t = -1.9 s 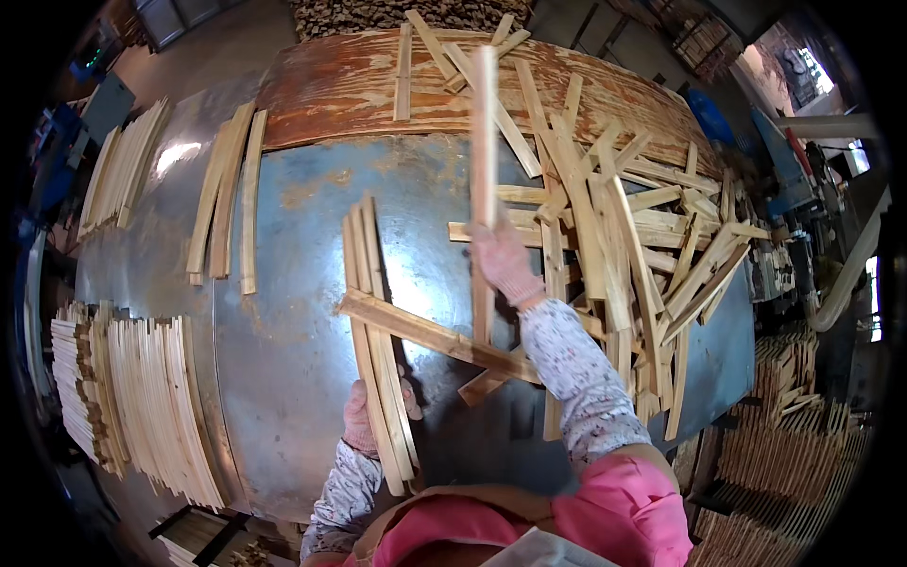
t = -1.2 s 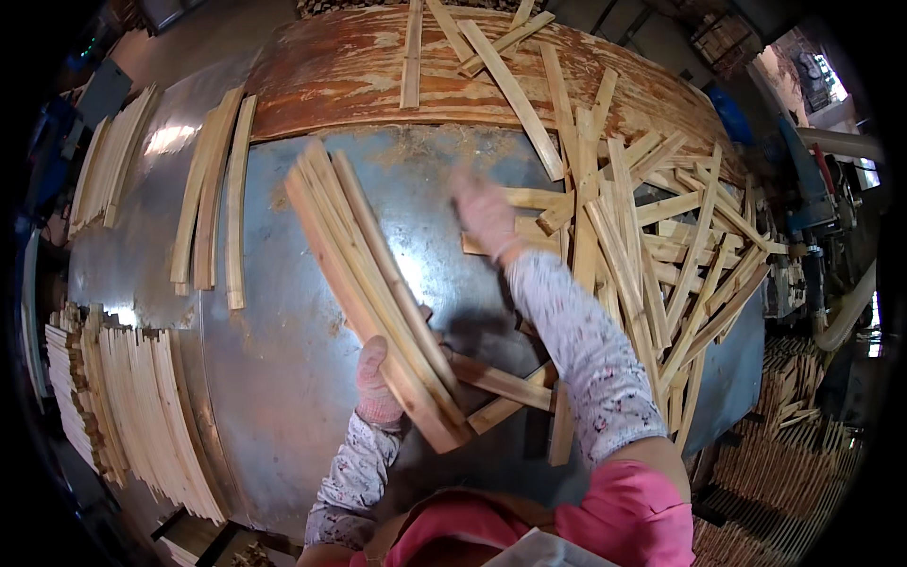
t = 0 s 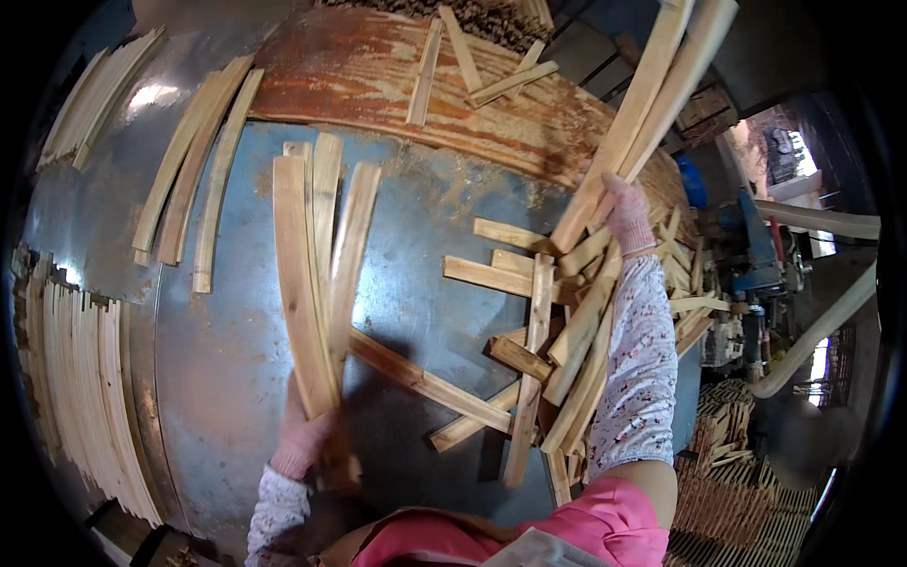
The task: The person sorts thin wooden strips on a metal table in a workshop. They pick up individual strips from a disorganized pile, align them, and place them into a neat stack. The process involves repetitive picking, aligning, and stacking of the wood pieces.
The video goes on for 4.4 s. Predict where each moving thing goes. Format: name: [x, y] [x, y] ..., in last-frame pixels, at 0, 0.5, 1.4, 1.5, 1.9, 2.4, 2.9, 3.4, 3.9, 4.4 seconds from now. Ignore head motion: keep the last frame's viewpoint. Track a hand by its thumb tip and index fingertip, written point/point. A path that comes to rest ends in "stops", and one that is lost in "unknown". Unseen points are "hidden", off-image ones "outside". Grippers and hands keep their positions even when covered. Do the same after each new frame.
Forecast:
bundle of wooden strips: [319, 291] [253, 406] [243, 410] [243, 410] [243, 410] [243, 410] [243, 410] [227, 405] [219, 443] [219, 443]
few wooden strips: [641, 120] [383, 273] [226, 167] [218, 167] [152, 169] hidden hidden hidden hidden hidden
small bunch of wooden strips: [196, 167] [196, 167] [186, 131] [179, 137] [139, 154] [168, 132] [150, 173] stops
wooden strip: [428, 383] [428, 383] [428, 383] [428, 383] [428, 383] [428, 383] [410, 363] [357, 455] [218, 465] [114, 395]
left hand: [332, 405]/[302, 364] [266, 502]/[228, 466] [172, 214]/[165, 182] [166, 217]/[159, 188] [146, 202]/[144, 180] [176, 192]/[162, 165] [245, 467]/[210, 412] [243, 487]/[216, 446] [247, 500]/[242, 475] [135, 457]/[112, 434]
right hand: [604, 175]/[593, 162] [391, 342]/[374, 305] [215, 209]/[260, 175] [208, 204]/[252, 169] [153, 197]/[181, 185] [226, 254]/[239, 225] [442, 397]/[452, 364] [385, 404]/[358, 402] [234, 430]/[234, 407] [417, 412]/[438, 379]

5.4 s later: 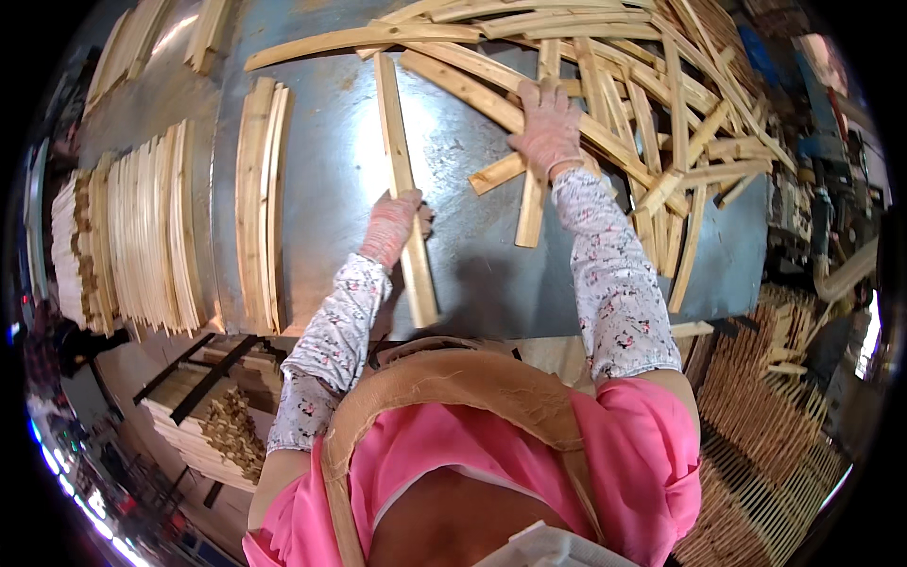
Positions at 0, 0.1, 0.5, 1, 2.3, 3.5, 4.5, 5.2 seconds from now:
bundle of wooden strips: [262, 198] [262, 198] [268, 187] [301, 210] [284, 208] stops
wooden strip: [404, 191] [368, 192] hidden hidden hidden hidden hidden hidden
pair of wooden strips: [524, 120] [524, 100] [465, 126] [339, 210] hidden hidden hidden hidden
knotty wooden strip: hidden hidden hidden hidden [351, 185] [443, 104] [667, 346] hidden
left hand: [417, 192]/[416, 197] [377, 199]/[371, 205] [291, 260]/[238, 245] [334, 257]/[290, 230] [306, 219]/[270, 174] [451, 137]/[456, 130] [544, 222]/[542, 186] [535, 240]/[533, 208]
right hand: [519, 130]/[532, 83] [526, 115]/[532, 74] [483, 140]/[498, 112] [340, 217]/[376, 182] [442, 191]/[430, 153] [462, 184]/[479, 138] [655, 343]/[654, 345] [577, 297]/[605, 273]

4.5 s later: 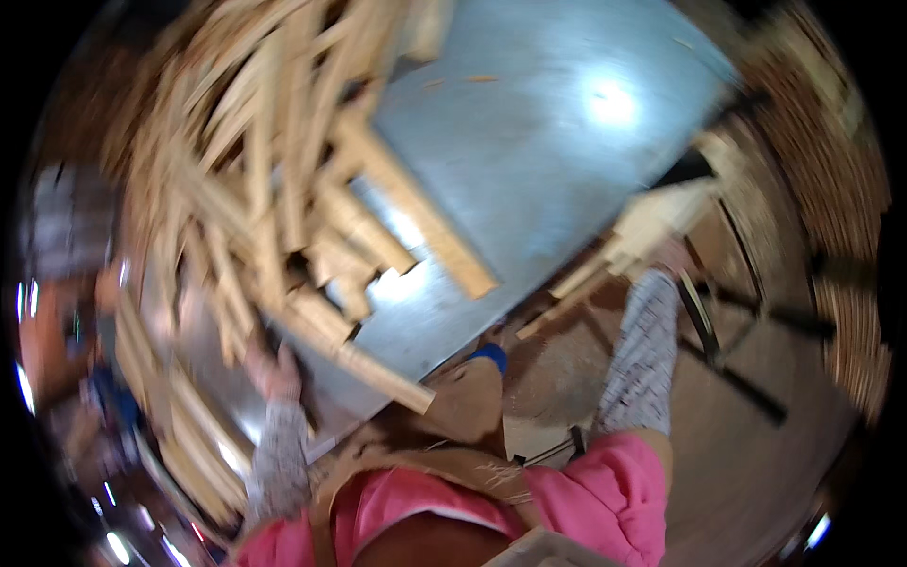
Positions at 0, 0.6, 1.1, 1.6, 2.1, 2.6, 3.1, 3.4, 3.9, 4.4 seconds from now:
bundle of wooden strips: [206, 425] [206, 425] [206, 425] [206, 425] [206, 425] [206, 425] [206, 425] [206, 425] [217, 441] [246, 447]
wooden strip: hidden [246, 303] [254, 433] [224, 449] [202, 378] [682, 268] [661, 241] hidden hidden hidden
wooden strip: hidden [268, 275] [294, 420] [241, 409] hidden hidden hidden hidden hidden hidden
wooden strip: hidden hidden hidden hidden hidden [296, 332] [288, 349] [257, 367] [227, 423] hidden
wooden strip: hidden hidden hidden hidden hidden hidden hidden hidden [200, 357] [245, 419]
left hand: [288, 348]/[258, 332] [292, 369]/[271, 350] [260, 459]/[277, 445] [223, 459]/[226, 442] [215, 400]/[219, 373] [272, 342]/[249, 346] [248, 338]/[251, 336] [253, 352]/[233, 358] [228, 414]/[213, 410] [240, 457]/[245, 450]
right hand: [660, 241]/[664, 243] [371, 375]/[367, 332] [326, 492]/[299, 447] [258, 426]/[255, 408] [246, 431]/[238, 395] [661, 276]/[682, 272] [664, 233]/[663, 233] [625, 260]/[625, 255] [236, 359]/[217, 343] [261, 442]/[257, 416]

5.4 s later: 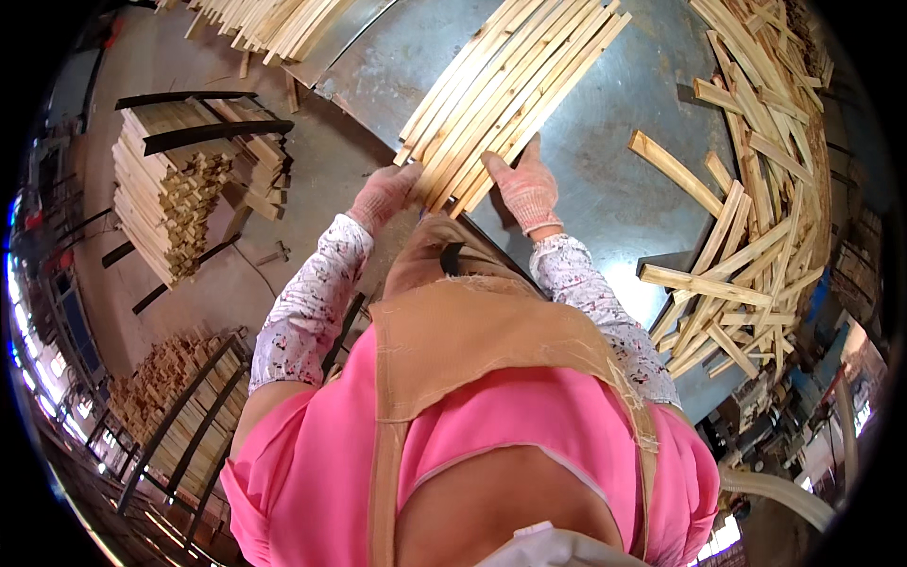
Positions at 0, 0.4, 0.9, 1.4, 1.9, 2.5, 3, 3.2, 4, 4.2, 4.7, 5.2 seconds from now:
bundle of wooden strips: [503, 99] [524, 117] [503, 109] [514, 75] stops
wooden strip: hidden hidden [558, 122] [573, 90] [513, 76] outside outside outside hidden hidden hidden hidden
wooden strip: hidden hidden hidden [601, 72] [576, 71] [603, 76] [486, 37] [469, 16] outside outside hidden hidden
wooden strip: hidden hidden hidden hidden [605, 53] [625, 55] [606, 51] [607, 107] [752, 27] [768, 8] hidden hidden
knotty wooden strip: hidden hidden hidden hidden hidden hidden hidden hidden hidden hidden [746, 166] [601, 433]
left hand: [418, 170]/[421, 184] [450, 206]/[442, 206] [437, 168]/[439, 178] [534, 209]/[520, 206] [478, 68]/[505, 56] outside [471, 16]/outside [424, 6]/outside outside outside [689, 232]/[679, 212] [588, 353]/[593, 341]
right hand: [490, 159]/[539, 135] [519, 168]/[544, 148] [542, 169]/[544, 153] [559, 135]/[548, 133] [590, 198]/[570, 179] [625, 138]/[578, 143] [593, 159]/[591, 160] [568, 174]/[570, 165] [739, 131]/[754, 114] [704, 76]/[717, 63] [634, 229]/[677, 239] [590, 420]/[583, 420]

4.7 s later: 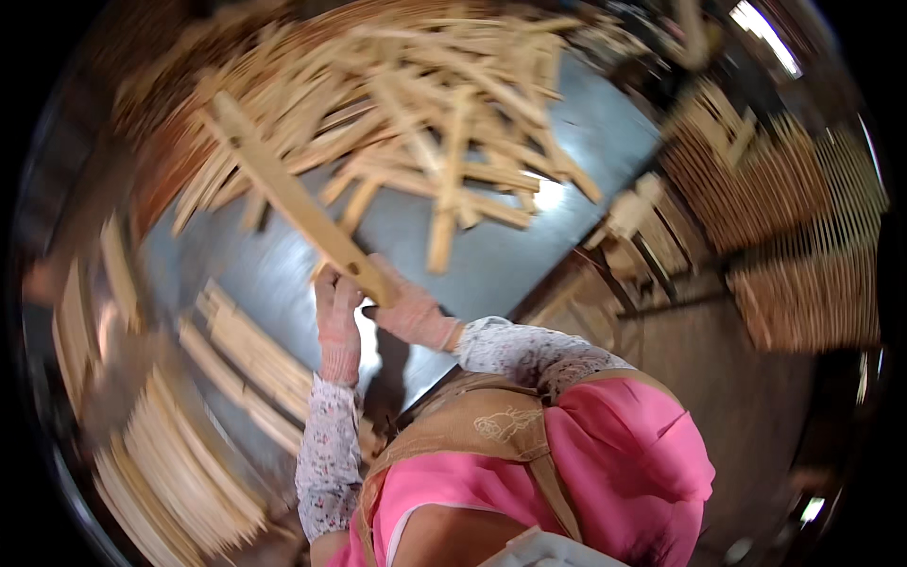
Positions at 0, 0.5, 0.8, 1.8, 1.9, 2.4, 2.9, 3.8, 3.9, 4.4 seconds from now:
bundle of wooden strips: [255, 366] [255, 366] [255, 366] [300, 390] [297, 392] [282, 401] [250, 408] stops
knotty wooden strip: [300, 201] [660, 238] [647, 234] hidden hidden hidden hidden hidden hidden hidden
few wooden strips: hidden hidden hidden [293, 351] [292, 350] [313, 324] [278, 303] hidden hidden hidden
wooden strip: hidden hidden hidden hidden hidden hidden [236, 404] [201, 453] [197, 442] hidden
left hand: [352, 277]/[351, 270] [530, 311]/[521, 303] [534, 332]/[526, 322] [307, 448]/[295, 454] [298, 437]/[288, 440] [277, 419]/[263, 412] [223, 430]/[210, 417] [224, 461]/[202, 462] [246, 454]/[219, 453] [412, 284]/[403, 273]
right hand: [372, 312]/[385, 256] [644, 257]/[647, 262] [631, 250]/[631, 253] [316, 382]/[320, 350] [311, 385]/[316, 353] [322, 327]/[312, 321] [316, 331]/[315, 327] [318, 322]/[315, 289] [360, 253]/[363, 214] [492, 221]/[507, 199]

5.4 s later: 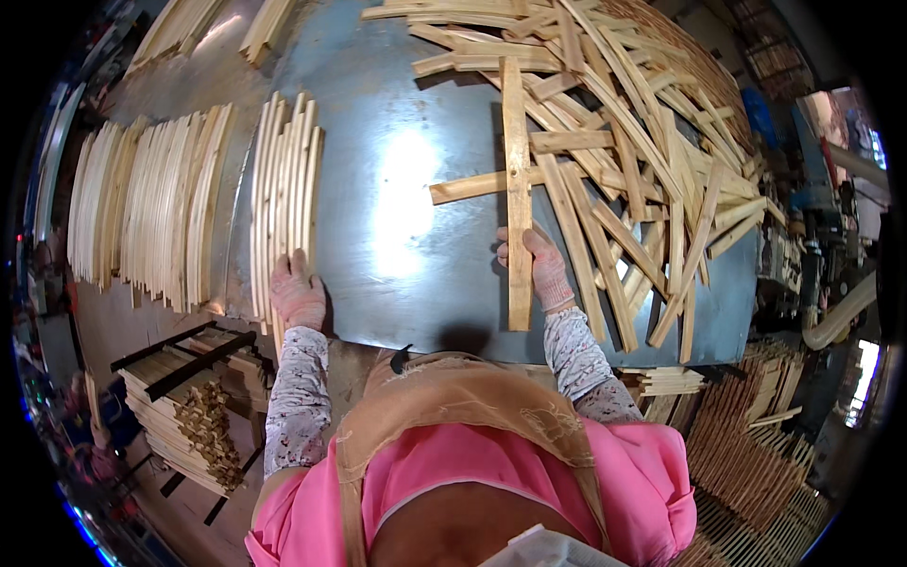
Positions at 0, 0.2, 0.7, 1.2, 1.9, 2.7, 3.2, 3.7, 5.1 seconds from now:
knotty wooden strip: [517, 191] [461, 170] [590, 215] [703, 390] [672, 397] hidden hidden hidden hidden
wooden strip: [482, 184] [482, 184] [482, 184] [482, 184] [482, 184] [509, 179] [503, 217] [336, 249] hidden
pair of wooden strips: hidden hidden hidden hidden hidden [587, 240] [552, 215] [475, 212] [300, 115]
left hand: [313, 278]/[297, 255] [353, 272]/[338, 249] [492, 282]/[489, 268] [595, 316]/[600, 288] [579, 312]/[590, 280] [501, 198]/[494, 173] [475, 242]/[467, 234] [356, 328]/[334, 323] [317, 12]/[319, 2]
right hand: [524, 229]/[507, 225] [461, 216]/[448, 211] [573, 254]/[565, 245] [682, 398]/[687, 396] [667, 391]/[663, 393] [616, 310]/[628, 288] [560, 277]/[579, 238] [472, 233]/[473, 197] [399, 272]/[414, 191]

